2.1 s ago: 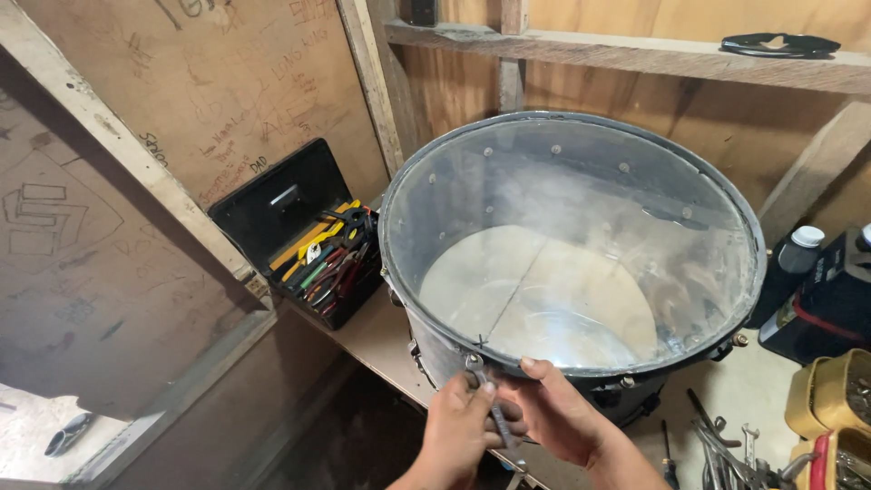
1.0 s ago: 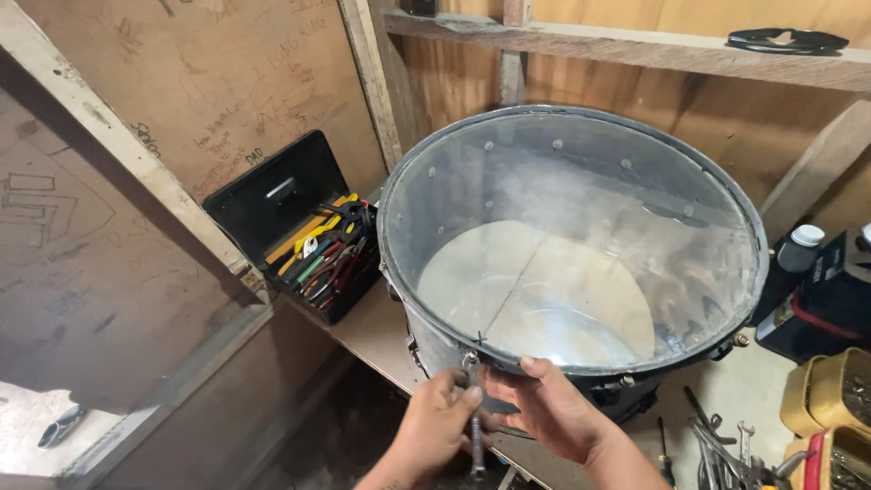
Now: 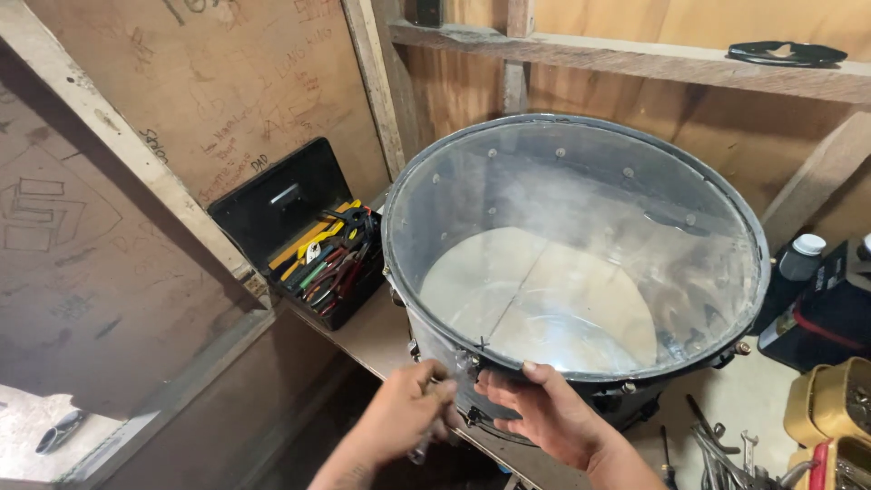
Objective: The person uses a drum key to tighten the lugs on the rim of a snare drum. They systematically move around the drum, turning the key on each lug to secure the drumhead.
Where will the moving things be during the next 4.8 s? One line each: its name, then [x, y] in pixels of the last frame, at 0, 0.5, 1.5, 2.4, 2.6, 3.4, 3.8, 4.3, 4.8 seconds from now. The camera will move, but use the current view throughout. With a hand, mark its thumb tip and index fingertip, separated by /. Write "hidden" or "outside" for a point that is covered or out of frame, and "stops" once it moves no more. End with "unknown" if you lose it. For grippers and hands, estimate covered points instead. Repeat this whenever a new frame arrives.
silver combination wrench: [433, 415] [478, 423] [433, 394] [517, 266] stops
black drum with clear head: [573, 268] [573, 267] [585, 266] [590, 284] [582, 275] stops
left hand: [458, 388]/[455, 397] [478, 381]/[487, 386] [462, 382]/[465, 385] [543, 245]/[530, 228] [530, 220]/[515, 208] [498, 226]/[490, 225] stops
right hand: [530, 365]/[488, 378] [530, 360]/[485, 376] [528, 364]/[485, 375] [606, 350]/[580, 332] [648, 277]/[656, 252] [637, 285]/[660, 250] [632, 293]/[665, 244] [630, 291]/[666, 244] [630, 284]/[670, 258]

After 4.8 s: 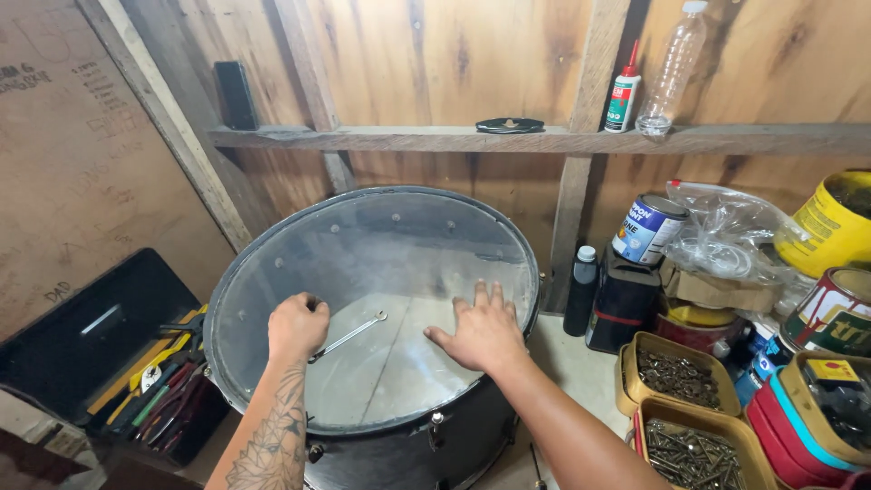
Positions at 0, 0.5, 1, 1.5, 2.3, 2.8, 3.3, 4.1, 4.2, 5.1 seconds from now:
silver combination wrench: [348, 336] [348, 336] [348, 336] [351, 342] [266, 432] [198, 427] outside outside outside outside
black drum with clear head: [374, 336] [374, 336] [374, 336] [374, 336] [381, 339] [347, 349] [343, 351] [375, 335] [386, 330] [398, 319]
left hand: [322, 304]/[318, 305] [324, 303]/[320, 305] [329, 305]/[324, 307] [357, 338]/[358, 332] [277, 421]/[271, 409] [203, 421]/[196, 411] [223, 471]/[225, 463] [330, 470]/[338, 468] [318, 472]/[322, 473] [332, 470]/[342, 471]
right hand: [427, 330]/[462, 298] [457, 278]/[508, 251] [409, 365]/[469, 377] [431, 472]/[433, 411] [476, 370]/[474, 404] [419, 424]/[405, 460] [365, 447]/[330, 484] [372, 422]/[323, 472] [377, 424]/[336, 472] [356, 437]/[313, 479]

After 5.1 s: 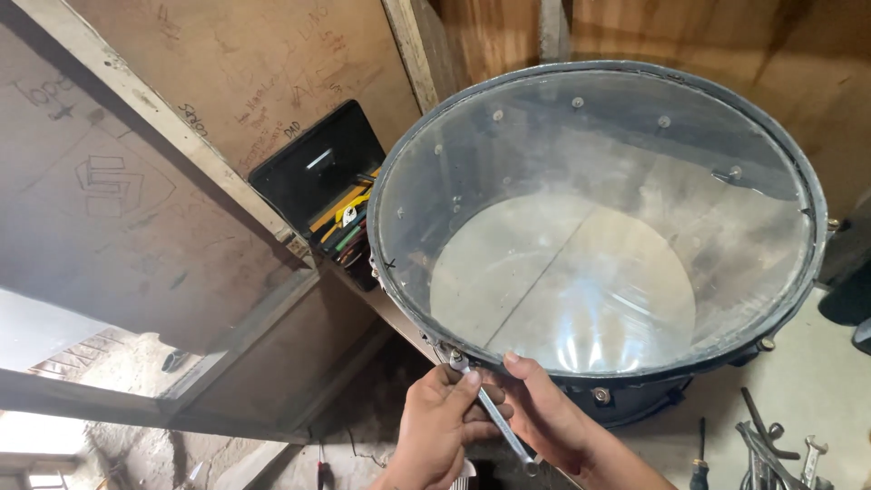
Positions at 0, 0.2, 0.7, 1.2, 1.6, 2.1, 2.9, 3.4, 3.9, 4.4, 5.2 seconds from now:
silver combination wrench: [494, 411] [502, 403] [419, 367] [499, 401] [420, 366] [471, 404] [491, 395] [411, 356] [492, 390] [442, 404] [460, 423]
black drum with clear head: [593, 242] [596, 241] [597, 243] [585, 244] [582, 246] [578, 242] [580, 239] [577, 239] [575, 239] [575, 246] [502, 251]
left hand: [474, 374]/[483, 377] [474, 367]/[488, 370] [434, 370]/[426, 363] [479, 366]/[488, 367] [439, 366]/[438, 361] [465, 366]/[468, 371] [471, 357]/[476, 354] [427, 359]/[420, 360] [476, 355]/[481, 363] [459, 371]/[462, 370] [466, 387]/[472, 386]
right hand: [507, 356]/[454, 373] [511, 358]/[460, 379] [518, 356]/[479, 380] [509, 354]/[464, 367] [517, 351]/[474, 364] [511, 346]/[464, 364] [515, 346]/[473, 365] [519, 340]/[470, 361] [511, 341]/[466, 362] [524, 347]/[479, 368] [515, 350]/[471, 361]

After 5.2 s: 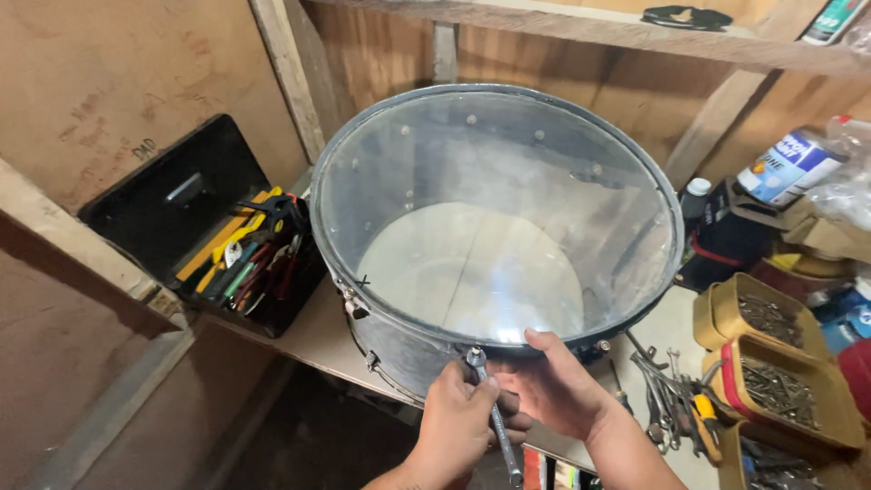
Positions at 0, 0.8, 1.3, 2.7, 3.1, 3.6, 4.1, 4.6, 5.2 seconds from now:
silver combination wrench: [497, 416] [506, 403] [539, 375] [530, 386] [533, 367] [525, 389] [445, 359] [499, 412] [441, 358]
black drum with clear head: [494, 245] [539, 245] [548, 245] [537, 251] [540, 250] [549, 249] [540, 250] [537, 253] [534, 245]
left hand: [495, 379]/[494, 378] [503, 373]/[500, 369] [514, 352]/[515, 353] [512, 360]/[510, 355] [507, 347]/[507, 346] [502, 350]/[504, 354] [470, 361]/[462, 362] [492, 367]/[494, 374] [467, 357]/[451, 360]
right hand: [530, 331]/[485, 356] [535, 327]/[480, 365] [538, 331]/[499, 361] [542, 322]/[487, 356] [555, 316]/[523, 360] [568, 321]/[510, 351] [550, 327]/[495, 359] [529, 326]/[474, 367] [521, 328]/[476, 362]

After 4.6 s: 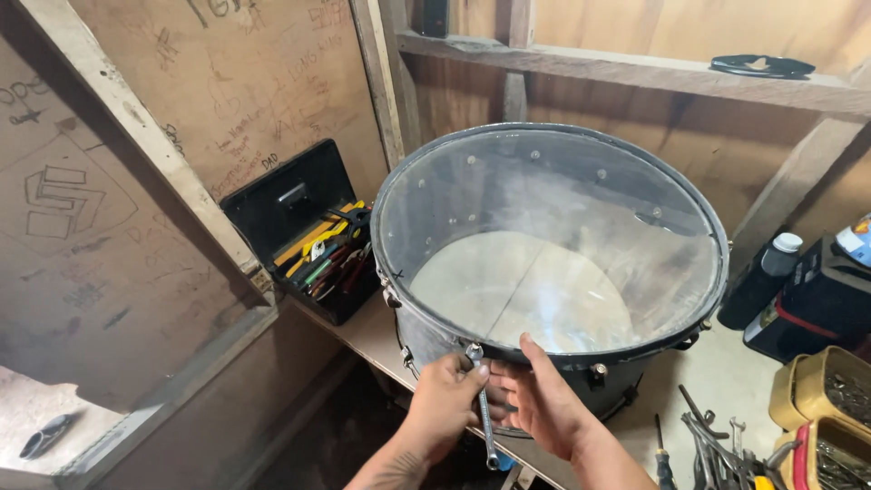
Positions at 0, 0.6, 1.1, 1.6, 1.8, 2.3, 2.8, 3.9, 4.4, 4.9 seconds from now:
silver combination wrench: [485, 408] [441, 348] [501, 385] [517, 382] [489, 396] [442, 348] [484, 397] [434, 376] [480, 394] [433, 359]
left hand: [484, 365]/[488, 373] [463, 351]/[451, 353] [488, 353]/[493, 359] [492, 347]/[497, 356] [486, 355]/[483, 363] [461, 353]/[462, 354] [482, 357]/[483, 362] [463, 350]/[466, 357] [475, 351]/[482, 361] [461, 344]/[459, 360]
right hand: [528, 334]/[473, 365] [523, 337]/[480, 363] [519, 326]/[472, 356] [534, 326]/[490, 359] [530, 328]/[480, 360] stops

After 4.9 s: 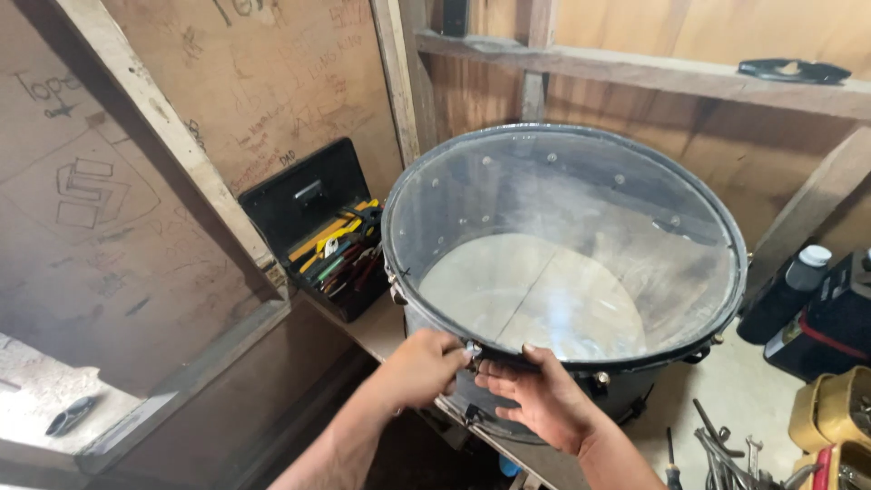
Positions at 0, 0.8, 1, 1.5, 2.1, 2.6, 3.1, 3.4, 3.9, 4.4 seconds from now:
silver combination wrench: [438, 367] [436, 387] [447, 395] [492, 404] [449, 405] [443, 386] [490, 412] [446, 396] [492, 413] [495, 407]
left hand: [466, 353]/[464, 369] [466, 359]/[467, 375] [464, 361]/[470, 362] [482, 363]/[487, 371] [467, 365]/[472, 377] [471, 363]/[475, 377] [481, 368]/[490, 374] [468, 362]/[477, 370] [482, 368]/[491, 375] [484, 359]/[491, 370]

